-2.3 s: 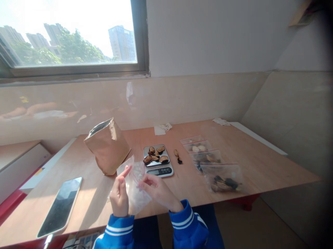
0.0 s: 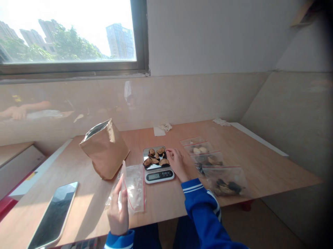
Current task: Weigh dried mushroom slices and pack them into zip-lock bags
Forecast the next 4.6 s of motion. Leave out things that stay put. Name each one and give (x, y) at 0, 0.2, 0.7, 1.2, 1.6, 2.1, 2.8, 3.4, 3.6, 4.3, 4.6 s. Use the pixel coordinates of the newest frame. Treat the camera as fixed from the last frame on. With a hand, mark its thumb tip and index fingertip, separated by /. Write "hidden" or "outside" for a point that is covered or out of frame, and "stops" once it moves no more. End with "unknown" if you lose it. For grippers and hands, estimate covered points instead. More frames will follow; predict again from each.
clear zip-lock bag: (122, 185) (120, 185) (125, 189) (132, 193) (132, 192) (128, 174) (126, 170) (127, 170) (129, 170) (131, 169) (132, 170)
dried mushroom slice: (164, 163) (164, 163) (164, 163) (164, 163) (164, 163) (164, 163) (164, 163) (164, 163) (165, 163) (146, 154) (133, 171)
left hand: (124, 191)/(121, 178) (123, 192)/(118, 179) (125, 195)/(122, 178) (135, 199)/(132, 181) (119, 194)/(121, 183) (115, 179)/(120, 169) (115, 170)/(119, 163) (116, 171)/(118, 164) (117, 170)/(120, 163) (121, 170)/(123, 163) (121, 171)/(123, 164)
right hand: (169, 152)/(167, 152) (162, 162)/(158, 163) (130, 196)/(127, 196) (132, 195)/(136, 197) (148, 176)/(151, 187) (178, 166)/(171, 171) (179, 169)/(176, 163) (168, 165)/(167, 159) (167, 167)/(165, 162) (147, 159)/(147, 151) (150, 161)/(145, 155)

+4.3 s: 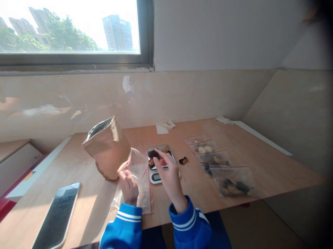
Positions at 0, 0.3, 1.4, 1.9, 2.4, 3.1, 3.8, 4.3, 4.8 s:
dried mushroom slice: (153, 154) (138, 171) (138, 173) (138, 173) hidden hidden hidden hidden hidden
dried mushroom slice: (151, 164) (151, 164) (154, 169) (155, 173) (156, 174) (159, 176) (138, 174) hidden hidden
dried mushroom slice: hidden hidden (158, 169) (164, 158) (154, 164) (136, 174) hidden hidden hidden
right hand: (155, 160)/(154, 151) (157, 161)/(151, 155) (154, 171)/(151, 166) (161, 160)/(162, 155) (146, 164)/(141, 156) (160, 176)/(154, 172) (162, 156)/(162, 147) (164, 156)/(162, 152) (166, 153)/(163, 151)

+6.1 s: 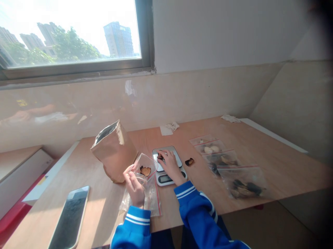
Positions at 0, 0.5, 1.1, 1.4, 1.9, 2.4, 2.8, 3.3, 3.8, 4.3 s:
clear zip-lock bag: (144, 172) (144, 173) (143, 173) (142, 174) (143, 174) (138, 177) (161, 171) (170, 181) (171, 182) (171, 184)
round dried mushroom slice: (160, 156) (161, 151) (152, 160) (149, 163) (148, 170) hidden hidden hidden hidden hidden
left hand: (130, 173)/(133, 167) (131, 171)/(134, 166) (131, 172)/(134, 167) (131, 172)/(135, 167) (129, 172)/(134, 168) (124, 182)/(128, 170) (139, 179)/(136, 170) (156, 182)/(155, 178) (147, 180)/(146, 177) (147, 181)/(145, 180)
right hand: (159, 160)/(156, 151) (158, 154)/(159, 145) (152, 162)/(152, 155) (146, 165)/(145, 158) (158, 163)/(153, 160) (147, 184)/(149, 172) (178, 168)/(170, 170) (180, 171)/(172, 166) (192, 167)/(186, 166) (192, 169)/(186, 168)

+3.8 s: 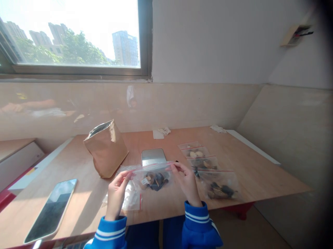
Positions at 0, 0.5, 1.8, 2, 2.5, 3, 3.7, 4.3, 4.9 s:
clear zip-lock bag: (153, 178) (153, 179) (154, 180) (155, 180) (155, 182) (149, 183) (145, 189) (148, 192) (152, 192)
left hand: (132, 174)/(132, 172) (132, 175)/(131, 175) (138, 177)/(139, 174) (139, 177)/(140, 175) (140, 177)/(143, 174) (136, 178)/(138, 174) (129, 184)/(131, 181) (135, 187)/(136, 183) (139, 184)/(138, 185)
right hand: (172, 166)/(169, 165) (173, 167)/(168, 167) (171, 168)/(171, 167) (174, 169)/(173, 168) (173, 171)/(171, 166) (164, 173)/(159, 170) (160, 176)/(158, 176) (160, 181)/(157, 177) (162, 180)/(160, 180)

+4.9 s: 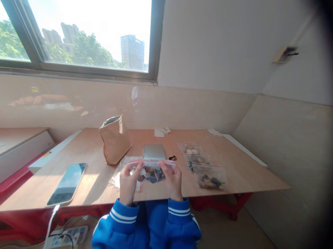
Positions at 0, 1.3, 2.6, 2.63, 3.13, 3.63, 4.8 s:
clear zip-lock bag: (152, 172) (152, 176) (143, 179) (143, 179) (145, 180) (147, 179) hidden
left hand: (143, 164)/(141, 166) (146, 169)/(144, 170) (142, 174)/(141, 175) (142, 174)/(141, 175) (144, 173)/(144, 173) (144, 171)/(144, 173) (123, 168)/(135, 173)
right hand: (161, 163)/(160, 164) (157, 168)/(156, 170) (148, 171)/(147, 173) (148, 171)/(147, 172) (146, 171)/(145, 171) (154, 167)/(149, 175) unknown

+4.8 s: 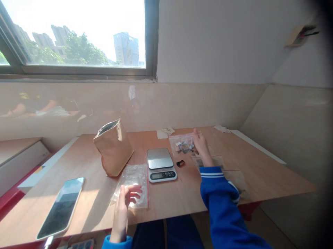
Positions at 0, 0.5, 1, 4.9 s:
brown paper pouch: (113, 148) (113, 148) (114, 146) (134, 175)
dark-edged dried mushroom slice: (181, 163) (180, 161) (180, 159) (159, 155)
left hand: (125, 185)/(140, 188) (112, 185)/(111, 183) (118, 163)/(113, 163) (121, 169)/(121, 162)

